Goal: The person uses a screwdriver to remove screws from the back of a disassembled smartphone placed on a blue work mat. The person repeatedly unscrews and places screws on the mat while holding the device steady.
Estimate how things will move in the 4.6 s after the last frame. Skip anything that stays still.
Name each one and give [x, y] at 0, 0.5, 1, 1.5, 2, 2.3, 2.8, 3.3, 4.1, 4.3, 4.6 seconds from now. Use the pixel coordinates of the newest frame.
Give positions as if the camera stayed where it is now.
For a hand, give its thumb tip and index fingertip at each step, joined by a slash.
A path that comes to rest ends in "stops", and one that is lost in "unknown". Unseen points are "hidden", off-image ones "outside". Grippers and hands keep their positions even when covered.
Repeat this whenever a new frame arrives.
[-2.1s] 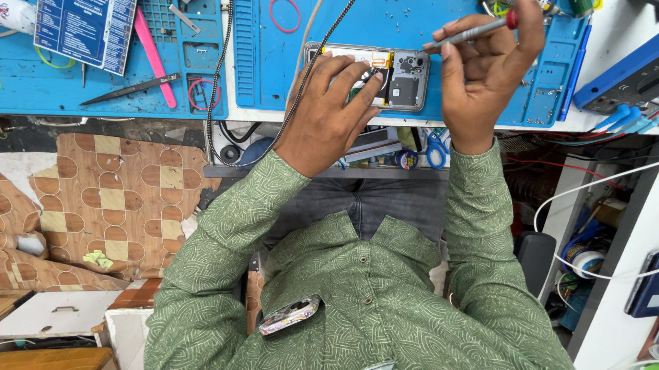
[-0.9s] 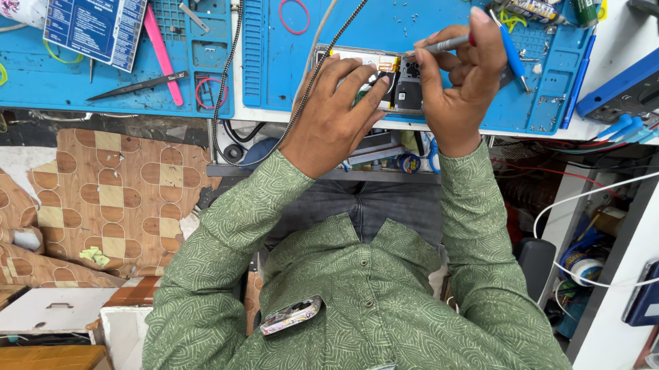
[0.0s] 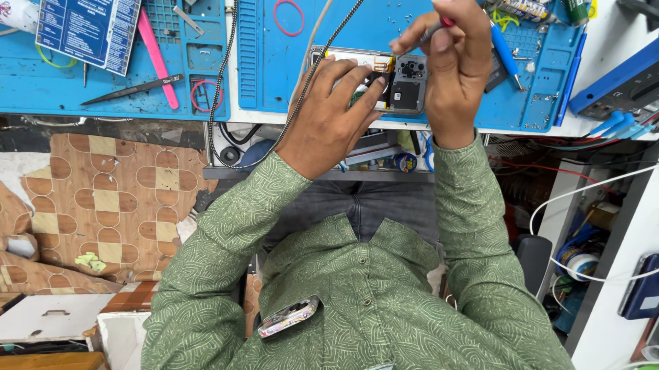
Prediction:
grey precision screwdriver with red cap: [424, 37] [420, 34] [412, 41] [436, 36] [434, 36] [437, 37] [448, 30] [434, 33] [441, 74] [419, 77] [417, 72]
right hand: [433, 39]/outside [419, 32]/outside [412, 36]/[428, 0] [410, 46]/[464, 3] [408, 50]/[462, 6] [411, 48]/[468, 3] [427, 45]/outside [423, 38]/[458, 10] [415, 77]/[472, 51] [402, 75]/[435, 56] [407, 77]/[431, 48]

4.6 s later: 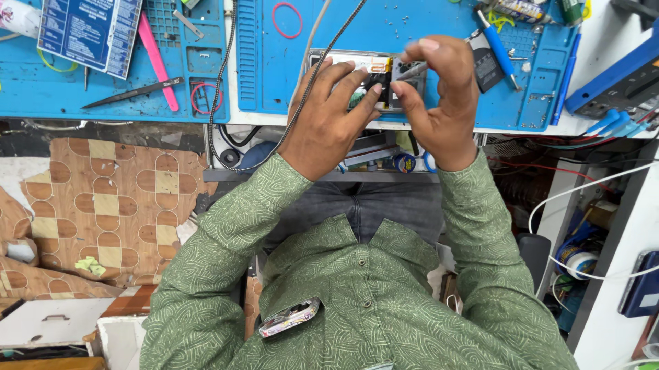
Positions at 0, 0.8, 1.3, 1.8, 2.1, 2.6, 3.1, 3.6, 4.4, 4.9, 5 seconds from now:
grey precision screwdriver with red cap: [413, 71] [401, 54] hidden hidden hidden [399, 49] [411, 57] [424, 66] [472, 34] [482, 46] [498, 53]
left hand: [375, 116]/[376, 86] [372, 104]/[373, 78] [374, 99]/[379, 74] [370, 108]/[376, 82] [371, 110]/[378, 84] [369, 104]/[370, 78] [370, 109]/[378, 81] [378, 115]/[381, 87] stops
right hand: [403, 77]/[426, 48] [405, 50]/[412, 17] [397, 49]/[395, 14] [387, 58]/[391, 24] [386, 60]/[391, 20] [386, 58]/[408, 2] [391, 73]/[434, 15] [402, 75]/[451, 15] [452, 42]/[503, 2] [460, 44]/[532, 12] [464, 52]/[552, 20]

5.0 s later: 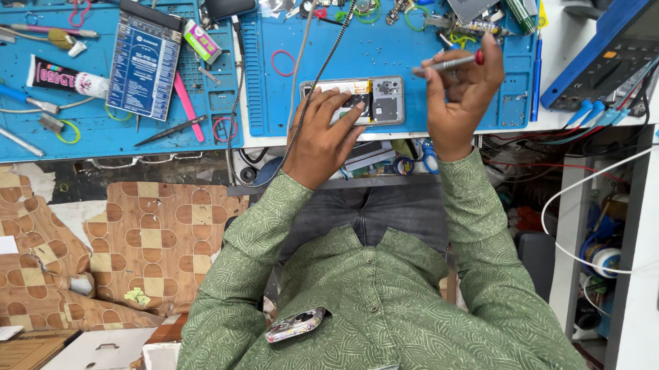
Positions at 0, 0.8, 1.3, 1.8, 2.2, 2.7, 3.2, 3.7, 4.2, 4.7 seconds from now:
grey precision screwdriver with red cap: [449, 64] [397, 84] [416, 73] [403, 66] [416, 77] [420, 72] [430, 84] [433, 82] [419, 69] [437, 91]
right hand: [425, 67]/[481, 33] [402, 92]/[413, 66] [409, 77]/[413, 51] [409, 68]/[410, 38] [422, 67]/[431, 34] [410, 61]/[434, 30] [405, 71]/[470, 35] [418, 81]/[465, 49] [415, 66]/[438, 37] [419, 87]/[477, 62]

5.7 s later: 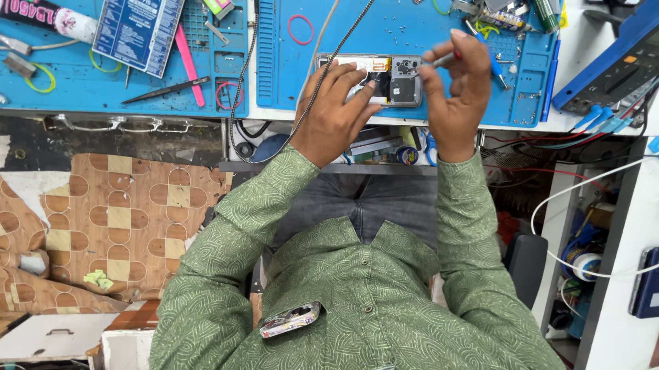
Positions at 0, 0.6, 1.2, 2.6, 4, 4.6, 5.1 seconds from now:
grey precision screwdriver with red cap: [441, 61] [437, 57] [443, 70] [443, 62] [450, 57] [482, 60] [453, 95]
left hand: [378, 107]/[372, 83] [380, 106]/[373, 82] [355, 115]/[353, 97] [381, 106]/[375, 82] [373, 110]/[369, 86] stops
right hand: [428, 66]/[455, 35] [453, 41]/[461, 12] [429, 47]/outside [418, 61]/[477, 21] [440, 61]/[469, 38] [459, 63]/[529, 42] [436, 99]/[489, 77]

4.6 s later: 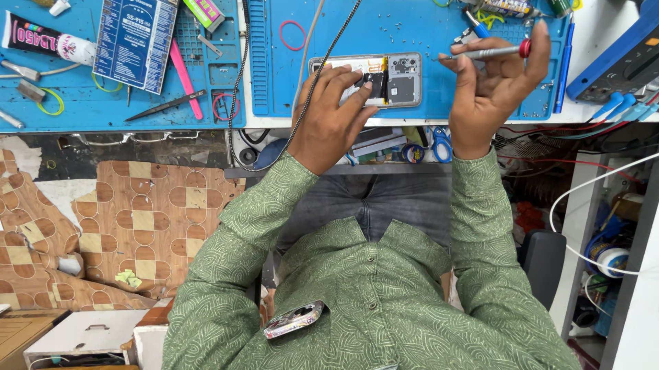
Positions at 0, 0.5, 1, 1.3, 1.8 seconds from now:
grey precision screwdriver with red cap: [486, 53] [456, 91] [438, 92] [433, 98] [441, 88]
right hand: [463, 56]/[537, 32] [439, 96]/[494, 71] [424, 92]/[453, 72] [424, 98]/[446, 78] [447, 83]/[455, 57]

